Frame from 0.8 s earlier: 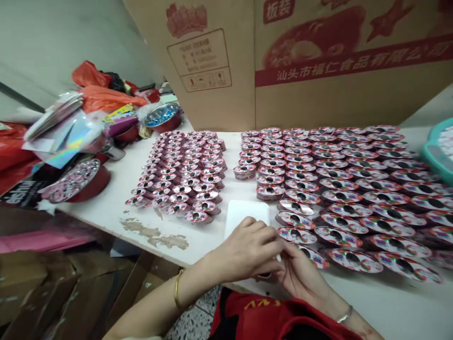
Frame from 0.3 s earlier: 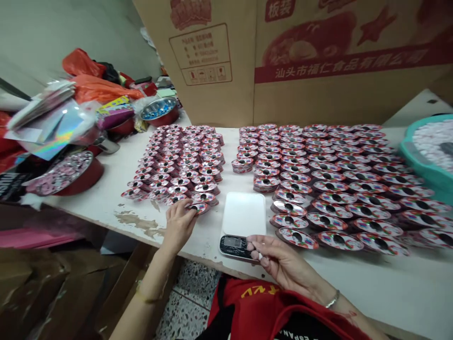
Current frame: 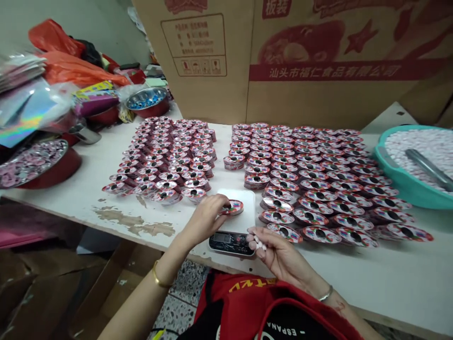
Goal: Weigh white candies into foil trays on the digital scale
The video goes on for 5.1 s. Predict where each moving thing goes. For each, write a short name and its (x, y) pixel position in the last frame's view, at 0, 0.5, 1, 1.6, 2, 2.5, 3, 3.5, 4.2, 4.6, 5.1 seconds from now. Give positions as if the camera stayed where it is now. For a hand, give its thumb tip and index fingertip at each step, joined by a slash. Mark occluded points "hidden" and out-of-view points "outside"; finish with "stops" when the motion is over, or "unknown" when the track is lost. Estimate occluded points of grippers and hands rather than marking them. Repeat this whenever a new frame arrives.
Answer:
handful of white candies: (256, 245) (232, 200) (229, 200) (245, 205) (250, 200) (256, 194) (237, 206) (246, 198) (265, 206) (256, 209) (252, 195)
left hand: (227, 213)/(230, 206) (212, 219)/(212, 203) (209, 221)/(211, 212) (201, 219)/(204, 214) (201, 222)/(204, 216) (202, 220)/(203, 216) (205, 218)/(207, 214) (204, 218)/(206, 214) (220, 212)/(223, 204) (230, 218)/(234, 202) (206, 213)/(206, 200)
right hand: (255, 232)/(250, 230) (226, 191)/(225, 191) (224, 193)/(222, 193) (234, 197)/(232, 198) (227, 203)/(222, 203) (253, 189)/(249, 182) (228, 196)/(225, 201) (239, 189)/(236, 187) (261, 193)/(261, 195) (251, 195)/(250, 200) (245, 190)/(240, 181)

